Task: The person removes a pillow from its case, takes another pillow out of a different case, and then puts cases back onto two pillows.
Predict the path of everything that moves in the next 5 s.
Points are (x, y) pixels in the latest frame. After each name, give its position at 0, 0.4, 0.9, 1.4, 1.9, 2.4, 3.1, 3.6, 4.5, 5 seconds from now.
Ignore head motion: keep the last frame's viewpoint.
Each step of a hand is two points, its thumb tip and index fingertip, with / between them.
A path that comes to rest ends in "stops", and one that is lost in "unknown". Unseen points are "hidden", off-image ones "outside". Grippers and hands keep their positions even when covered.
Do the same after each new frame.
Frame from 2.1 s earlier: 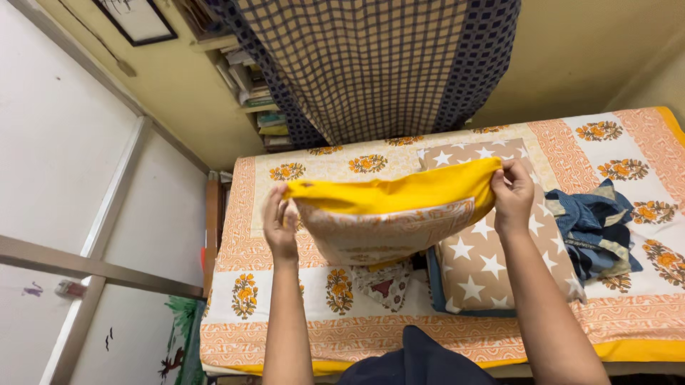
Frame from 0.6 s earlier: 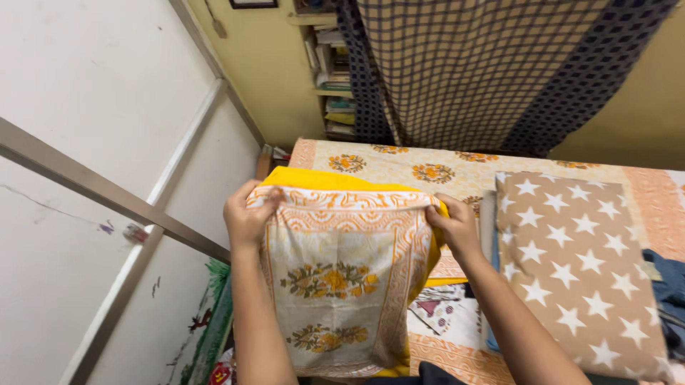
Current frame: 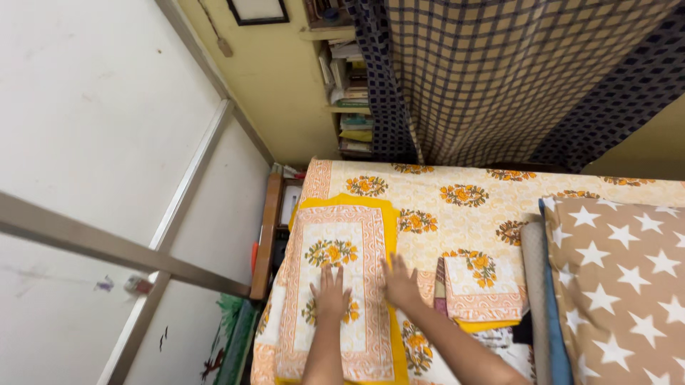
tan pillow with white stars: (626, 289) (626, 289) (626, 289) (626, 289) (626, 289) (626, 289) (626, 289) (626, 289) (614, 380) outside
left hand: (350, 290)/(339, 268) (340, 283)/(329, 262) (339, 285)/(328, 266) (330, 277)/(320, 260) (337, 291)/(329, 272) (368, 298)/(355, 271) (548, 332)/(551, 297) (619, 384)/(615, 349) outside/(590, 383) outside/(561, 384)
right hand: (383, 287)/(383, 258) (346, 289)/(349, 262) (337, 276)/(333, 256) (328, 269)/(321, 253) (341, 300)/(336, 279) (371, 318)/(366, 285) (569, 344)/(588, 308) outside outside (652, 377)/outside

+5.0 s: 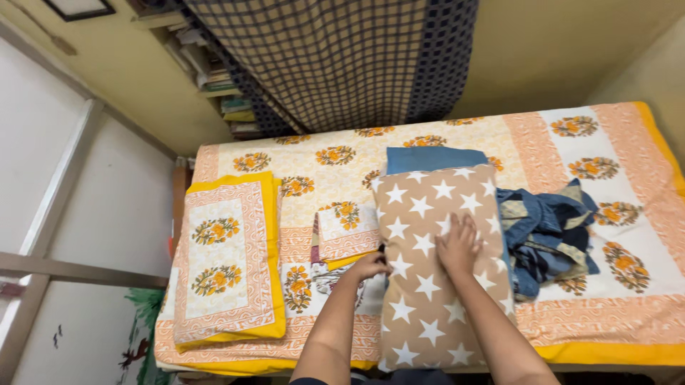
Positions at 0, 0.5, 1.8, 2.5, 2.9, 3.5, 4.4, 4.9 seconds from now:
yellow-bordered floral pillowcase: (349, 233) (344, 226) (333, 207) (354, 219) (363, 203) (354, 247) (348, 247) (333, 247)
left hand: (393, 269)/(392, 262) (339, 259)/(343, 242) (333, 176)/(334, 181) (322, 170)/(325, 173) (334, 207)/(331, 198) (327, 181)/(337, 181) (323, 183)/(326, 187) (339, 195)/(331, 187)
right hand: (437, 238)/(455, 216) (392, 222)/(396, 203) (355, 217)/(359, 192) (368, 156)/(367, 159) (361, 140)/(360, 149) (337, 210)/(335, 177) (357, 181)/(360, 189) (341, 205)/(328, 202)

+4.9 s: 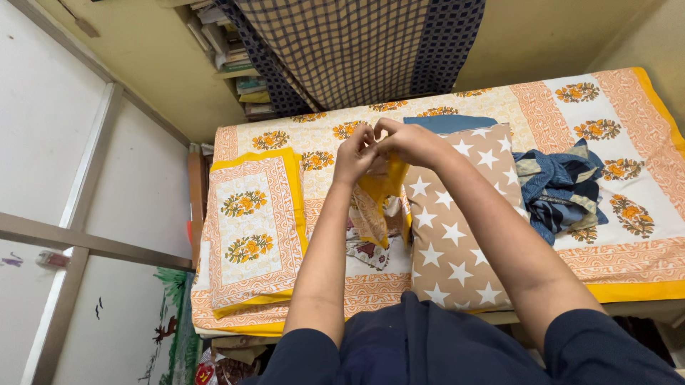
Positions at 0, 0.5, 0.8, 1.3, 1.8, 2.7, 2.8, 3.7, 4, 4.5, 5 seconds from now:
tan pillow with white stars: (467, 216) (467, 216) (467, 216) (467, 216) (467, 216) (467, 216) (467, 216) (467, 216) (467, 216) (459, 216) (491, 205)
yellow-bordered floral pillowcase: (379, 189) (376, 159) (377, 162) (367, 112) (384, 168) (383, 201) (386, 185) (400, 114) (398, 156) (397, 149) (370, 156)
left hand: (378, 145)/(371, 138) (334, 154)/(338, 150) (328, 165)/(317, 160) (328, 149)/(301, 130) (341, 182)/(339, 171) (345, 188)/(343, 184) (344, 166)/(339, 162) (353, 157)/(328, 123) (360, 189)/(353, 178) (362, 177)/(352, 156) (358, 158)/(345, 132)
right hand: (385, 149)/(374, 146) (429, 128)/(414, 110) (450, 123)/(450, 113) (443, 129)/(453, 110) (426, 157)/(427, 145) (432, 172)/(430, 173) (433, 143)/(444, 156) (452, 142)/(456, 126) (459, 174)/(455, 153) (486, 175)/(520, 169) (533, 188)/(532, 176)

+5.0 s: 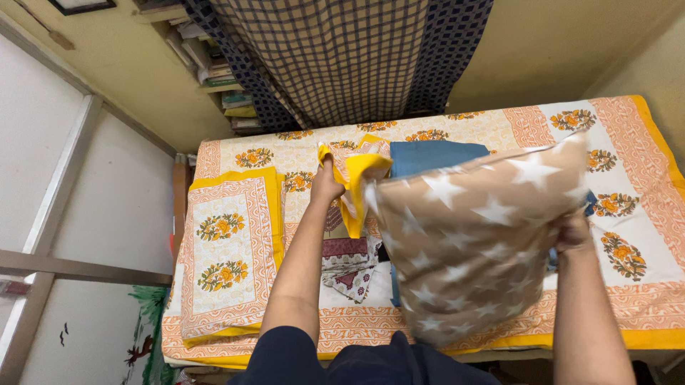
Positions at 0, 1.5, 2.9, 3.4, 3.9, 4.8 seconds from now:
tan pillow with white stars: (476, 241) (410, 264) (447, 251) (436, 259) (431, 254) (411, 264)
yellow-bordered floral pillowcase: (354, 180) (379, 186) (395, 177) (399, 199) (395, 201) (374, 207)
left hand: (342, 182)/(329, 155) (342, 219)/(336, 201) (397, 233)/(408, 213) (397, 264)/(401, 245) (388, 273)/(395, 246) (360, 284)/(349, 258)
right hand: (521, 221)/(520, 208) (445, 196)/(441, 179) (385, 185)/(385, 172) (427, 207)/(435, 190) (436, 216)/(461, 195) (430, 255)/(433, 252)

